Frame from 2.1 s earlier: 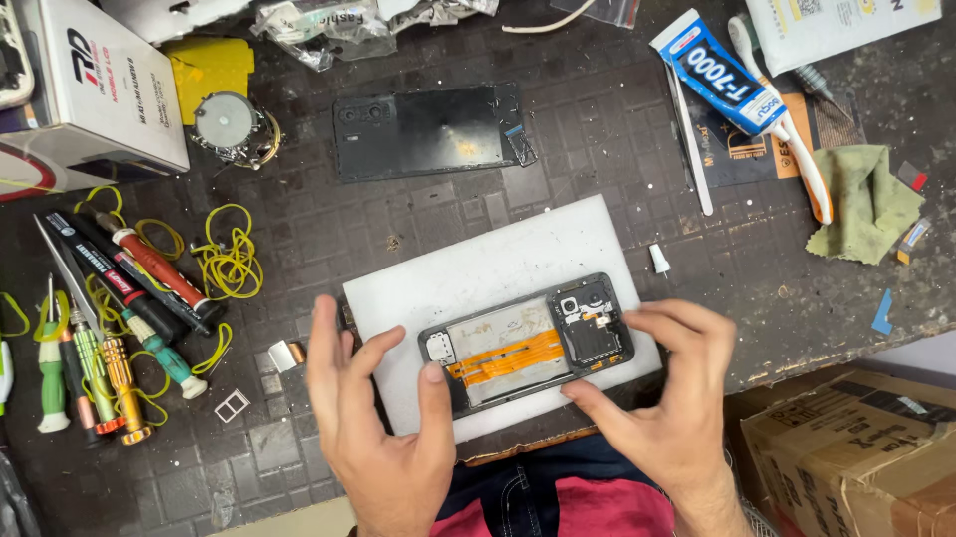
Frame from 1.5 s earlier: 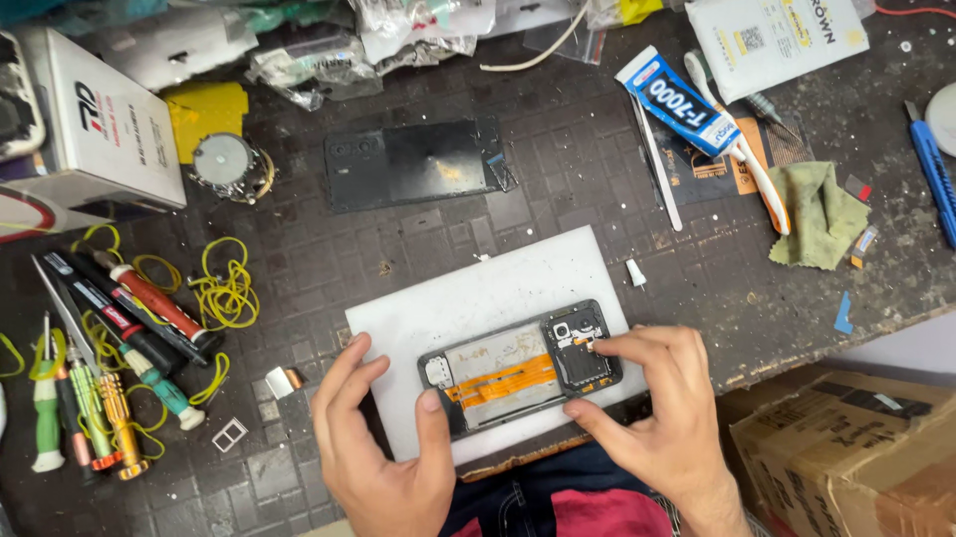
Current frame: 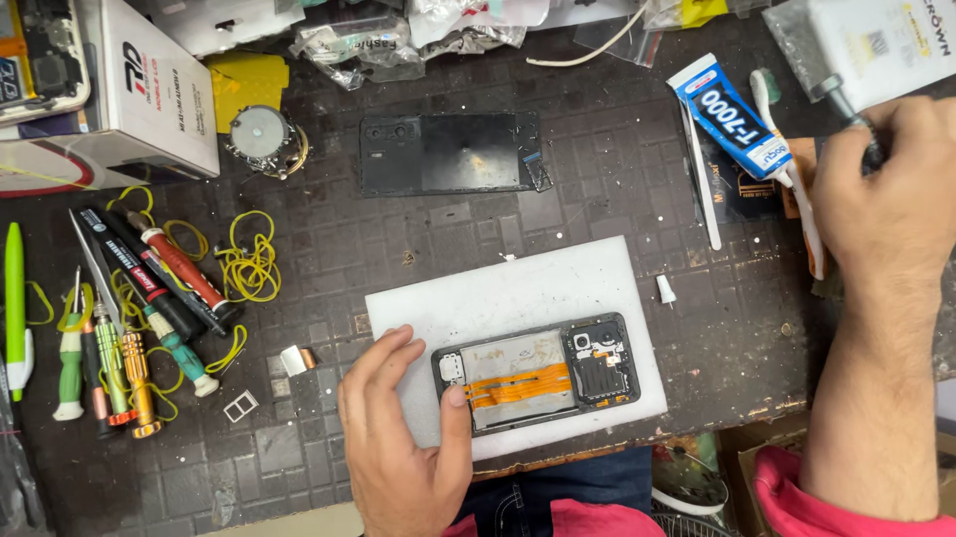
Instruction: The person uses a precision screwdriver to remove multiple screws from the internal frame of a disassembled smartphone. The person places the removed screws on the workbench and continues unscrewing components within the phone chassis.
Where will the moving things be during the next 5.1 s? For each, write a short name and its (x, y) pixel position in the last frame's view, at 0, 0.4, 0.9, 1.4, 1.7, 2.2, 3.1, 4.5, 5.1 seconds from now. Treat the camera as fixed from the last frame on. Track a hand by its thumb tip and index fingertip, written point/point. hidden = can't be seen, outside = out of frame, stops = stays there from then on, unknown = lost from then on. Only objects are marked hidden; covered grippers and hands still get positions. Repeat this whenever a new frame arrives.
dark grey metal precision screwdriver: (854, 122) (883, 110) (612, 115) (560, 162) (538, 182) (545, 173) (597, 264) hidden (570, 317)
left hand: (453, 389)/(414, 346) (457, 385)/(418, 340) (464, 389)/(430, 345) (461, 391)/(432, 351) (458, 387)/(434, 352) (456, 384)/(432, 351) (527, 314)/(517, 301) (538, 298)/(532, 299) (535, 297)/(530, 295)
right hand: (873, 154)/(872, 151) (912, 145)/(867, 136) (627, 135)/(656, 73) (551, 190)/(590, 90) (538, 202)/(558, 123) (540, 195)/(573, 103) (583, 285)/(583, 189) (573, 362)/(584, 322) (624, 345)/(590, 324)

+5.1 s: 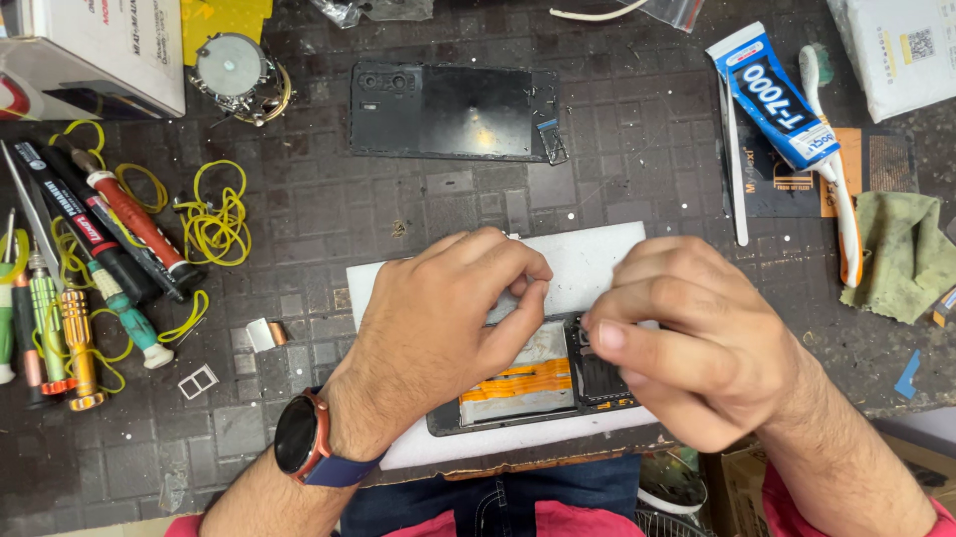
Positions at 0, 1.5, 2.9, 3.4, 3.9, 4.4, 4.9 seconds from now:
dark grey metal precision screwdriver: (592, 328) (601, 324) (734, 290) (768, 241) (724, 124) (615, 106) (647, 90)
small white glue tube cap: hidden hidden (684, 287) (724, 189) stops
left hand: (539, 290)/(532, 287) (533, 290)/(527, 284) (536, 292)/(530, 288) (531, 293)/(528, 293) (532, 299)/(523, 296) stops
right hand: (639, 354)/(605, 332) (585, 344)/(589, 278) (720, 241)/(668, 214) (797, 165)/(787, 150) (703, 128)/(788, 80) (594, 121)/(648, 76) (626, 97)/(710, 31)

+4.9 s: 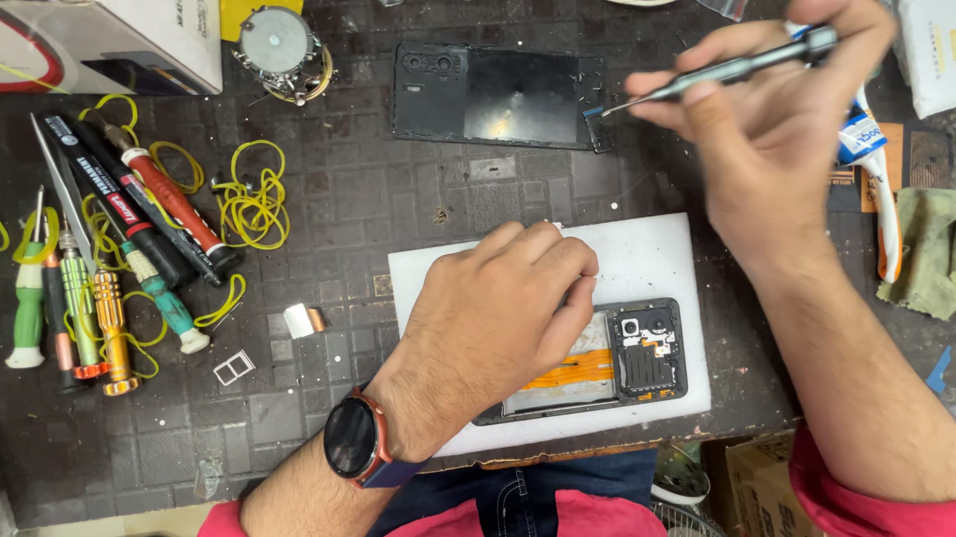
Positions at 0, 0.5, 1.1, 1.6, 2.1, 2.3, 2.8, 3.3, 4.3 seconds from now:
dark grey metal precision screwdriver: (717, 73) (794, 303) (778, 319) (781, 321) (781, 329) (787, 334) (783, 382) (747, 371) (761, 376)
left hand: (584, 285)/(573, 285) (588, 280)/(578, 277) (596, 280)/(593, 274) (597, 282)/(595, 276) (594, 280)/(593, 274) stops
right hand: (693, 80)/(792, 12) (764, 312)/(858, 248) (742, 338)/(839, 261) (736, 342)/(835, 271) (738, 342)/(841, 281) (735, 348)/(847, 295) (720, 377)/(846, 367) (759, 448)/(793, 341) (762, 383)/(829, 340)

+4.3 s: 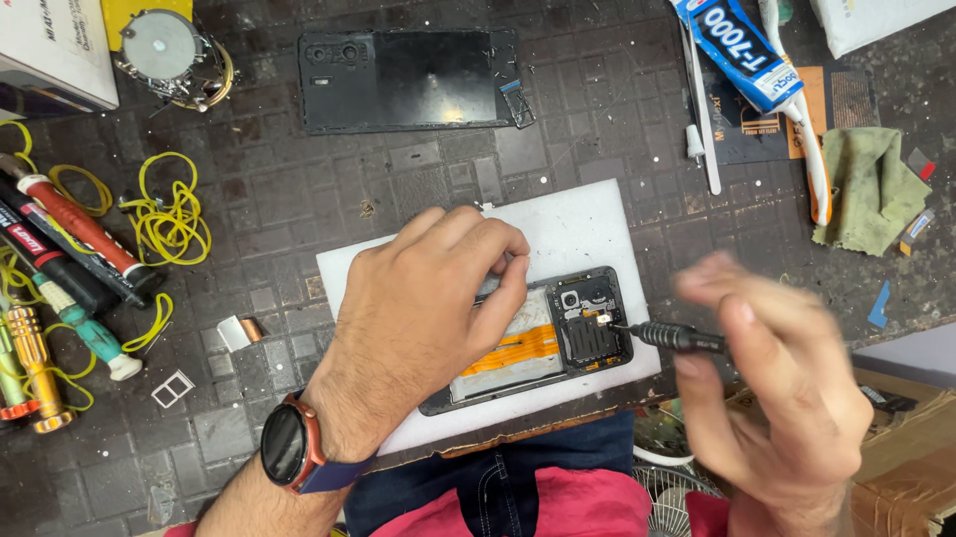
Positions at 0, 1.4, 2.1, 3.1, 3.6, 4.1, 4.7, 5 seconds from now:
dark grey metal precision screwdriver: (680, 339) (695, 291) (579, 14) (720, 303) (712, 302) (729, 317) (691, 380) (690, 382)
right hand: (686, 345)/(732, 296) (657, 305)/(747, 200) (564, 43)/outside (690, 320)/(776, 228) (679, 312)/(771, 214) (686, 324)/(800, 251) (703, 442)/(738, 373) (737, 460)/(738, 366)

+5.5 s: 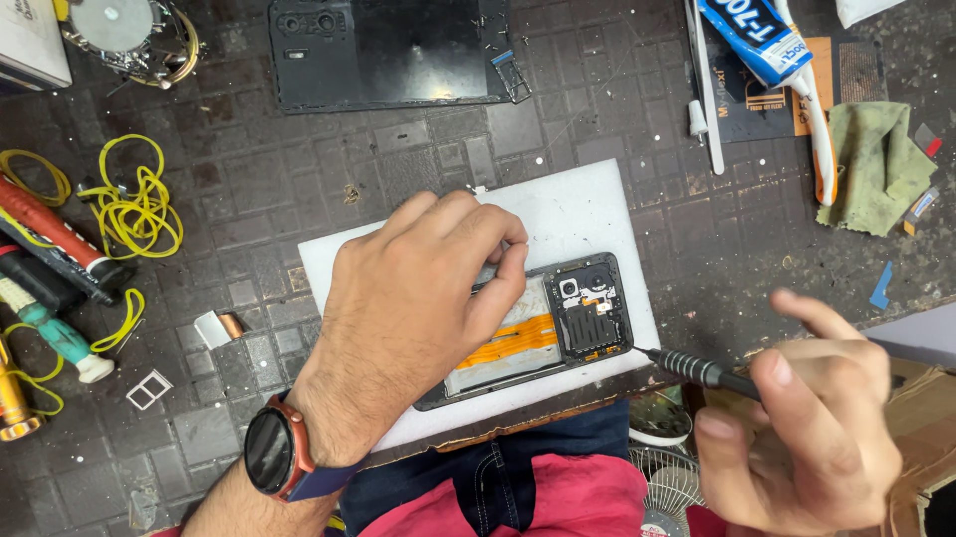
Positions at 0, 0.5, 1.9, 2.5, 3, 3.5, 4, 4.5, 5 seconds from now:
dark grey metal precision screwdriver: (702, 371) (690, 374) outside (744, 198) (680, 324) (672, 341) (683, 333) (681, 337) (685, 364)
right hand: (700, 387)/(760, 351) (646, 384)/(727, 356) outside (698, 209)/(870, 90) (631, 332)/(760, 258) (619, 343)/(755, 290) (638, 347)/(762, 283) (636, 347)/(748, 289) (633, 360)/(746, 327)

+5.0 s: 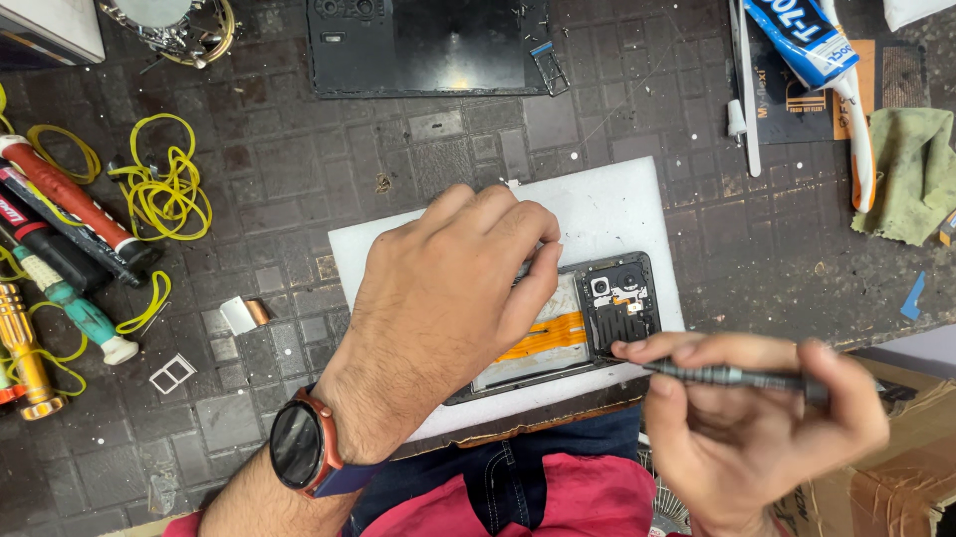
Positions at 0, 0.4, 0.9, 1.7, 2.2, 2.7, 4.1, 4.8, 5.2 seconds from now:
dark grey metal precision screwdriver: (720, 374) (658, 401) (669, 413) (678, 397) (675, 409) (665, 406) (663, 413) (652, 399) (664, 392)
left hand: (549, 250)/(537, 245) (547, 248)/(535, 245) (547, 256)/(536, 247) (549, 257)/(538, 248) (593, 337)/(546, 244) (597, 323)/(549, 242) (591, 310)/(563, 267) (592, 311)/(575, 259) (599, 314)/(572, 264)
right hand: (661, 366)/(792, 341) (660, 438)/(690, 422) (641, 415)/(700, 410) (635, 407)/(743, 401) (653, 416)/(727, 404) (645, 420)/(701, 414) (647, 419)/(706, 415) (629, 413)/(681, 402) (637, 412)/(718, 390)

